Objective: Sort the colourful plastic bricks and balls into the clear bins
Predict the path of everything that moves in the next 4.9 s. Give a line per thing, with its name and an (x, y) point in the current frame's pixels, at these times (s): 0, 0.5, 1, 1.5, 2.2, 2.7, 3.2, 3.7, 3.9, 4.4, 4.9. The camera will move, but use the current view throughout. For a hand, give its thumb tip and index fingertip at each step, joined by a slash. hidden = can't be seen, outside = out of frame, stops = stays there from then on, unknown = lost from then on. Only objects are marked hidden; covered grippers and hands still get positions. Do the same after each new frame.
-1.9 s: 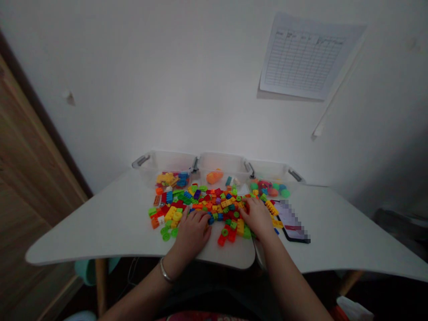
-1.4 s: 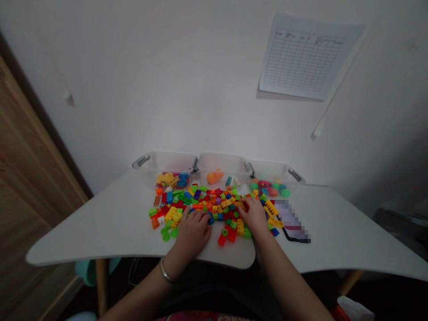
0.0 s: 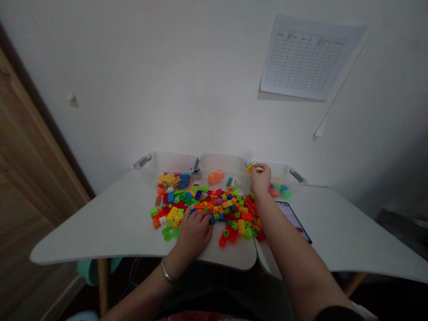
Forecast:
small light green brick: hidden hidden hidden hidden hidden hidden (243, 210) (232, 204) (206, 187) (181, 166) hidden
left hand: (210, 226)/(213, 220) (211, 226)/(213, 220) (211, 226)/(213, 220) (211, 226)/(213, 220) (212, 226)/(216, 219) (218, 225)/(220, 217) (239, 212)/(243, 207) (233, 207)/(232, 210) (208, 188)/(207, 188) (182, 166)/(180, 165) (184, 170)/(184, 167)

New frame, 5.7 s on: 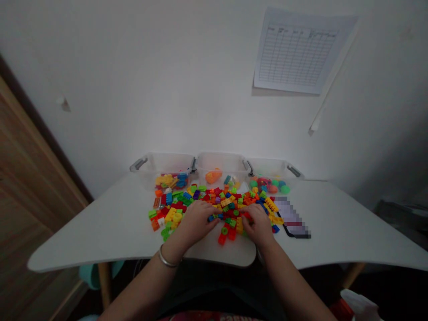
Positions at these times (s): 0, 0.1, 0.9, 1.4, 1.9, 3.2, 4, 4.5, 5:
round green brick: (225, 231) (225, 231) (220, 224) (181, 175) hidden hidden hidden hidden hidden
long orange brick: (222, 238) (222, 238) (221, 232) (221, 227) (221, 227) (221, 227) (220, 225) (223, 220) (225, 212)
left hand: (219, 219)/(221, 215) (222, 225)/(223, 221) (221, 224)/(219, 223) (180, 175)/(178, 172) (176, 170)/(178, 168) (223, 237)/(223, 232) (214, 226)/(215, 222) (217, 224)/(217, 217) (215, 228)/(218, 211)
right hand: (244, 216)/(239, 213) (244, 216)/(239, 214) (244, 216)/(240, 215) (244, 216)/(239, 215) (246, 215)/(239, 215) (246, 215)/(240, 215) (245, 215)/(239, 215) (235, 222)/(231, 213) (232, 211)/(229, 209)

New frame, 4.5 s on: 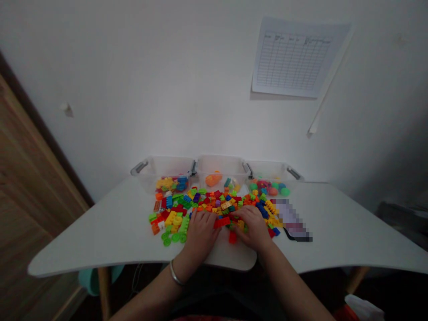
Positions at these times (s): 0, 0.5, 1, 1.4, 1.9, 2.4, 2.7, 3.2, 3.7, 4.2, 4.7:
long orange brick: (223, 222) (225, 214) (254, 175) (241, 169) (220, 186) stops
yellow rectangular brick: (225, 205) (225, 205) (225, 205) (225, 205) (225, 205) (225, 205) (225, 205) (224, 205) (224, 205) (227, 199) (242, 171)
right hand: (235, 224)/(231, 215) (232, 214)/(230, 212) (257, 177)/(258, 183) (246, 168)/(248, 171) (243, 180)/(243, 175) (240, 211)/(235, 204) (236, 214)/(231, 208) (231, 208)/(226, 200) (230, 207)/(225, 198) (232, 202)/(230, 198) (244, 175)/(245, 178)

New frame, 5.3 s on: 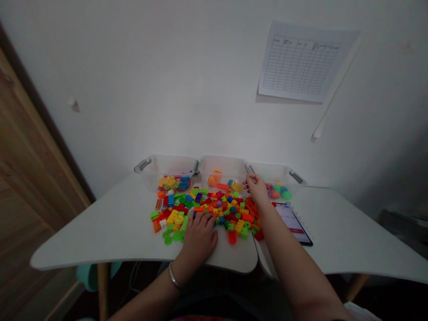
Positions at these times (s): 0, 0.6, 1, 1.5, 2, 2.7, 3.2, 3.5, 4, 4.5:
orange car chassis brick: hidden hidden hidden (251, 204) (251, 204) (250, 204) (251, 200) (247, 204) (231, 211) (228, 213)
left hand: (215, 230)/(217, 219) (216, 230)/(218, 219) (216, 230)/(218, 219) (216, 230)/(218, 219) (215, 230)/(218, 219) (215, 231)/(217, 219) (215, 230)/(217, 219) (215, 231)/(218, 219) (217, 224)/(218, 206) (220, 219)/(222, 207)
right hand: (246, 175)/(247, 177) (253, 206)/(252, 204) (254, 210)/(253, 207) (254, 209)/(253, 206) (250, 208)/(252, 205) (248, 206)/(251, 202) (252, 199)/(254, 189) (248, 206)/(251, 198) (234, 214)/(239, 207) (234, 217)/(236, 209)

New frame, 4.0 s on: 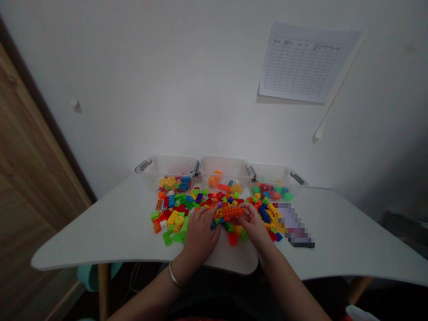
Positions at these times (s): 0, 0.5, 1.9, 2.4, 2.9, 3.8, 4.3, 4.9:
orange car chassis brick: (231, 212) (229, 214) (205, 186) (184, 165) (187, 170) hidden hidden hidden
left hand: (217, 226)/(219, 208) (221, 220)/(222, 208) (203, 195)/(200, 198) (182, 172)/(180, 178) (179, 173)/(181, 176) (209, 193)/(210, 192) (203, 235)/(208, 225) (209, 236)/(212, 233)
right hand: (235, 215)/(240, 208) (234, 218)/(237, 210) (234, 229)/(231, 216) stops

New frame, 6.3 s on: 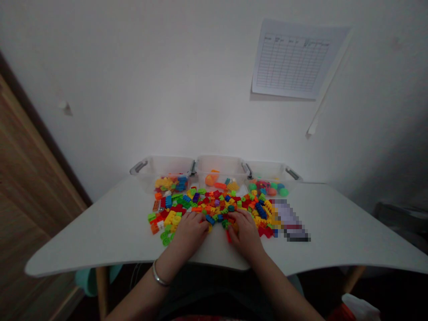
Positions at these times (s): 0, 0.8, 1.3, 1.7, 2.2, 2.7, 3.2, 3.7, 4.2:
round yellow brick: (206, 227) (178, 168) (184, 186) stops
light orange round-ended piece: (200, 236) (200, 236) (200, 236) (200, 236) (200, 236) (203, 234) (205, 233) (200, 216) (174, 176)
left hand: (206, 229)/(206, 231) (177, 174)/(177, 174) (181, 179)/(182, 175) (179, 182)/(184, 175) (197, 223)/(201, 224) (202, 232)/(204, 233) (207, 235)/(210, 233) (206, 213)/(207, 209) (178, 175)/(178, 170)

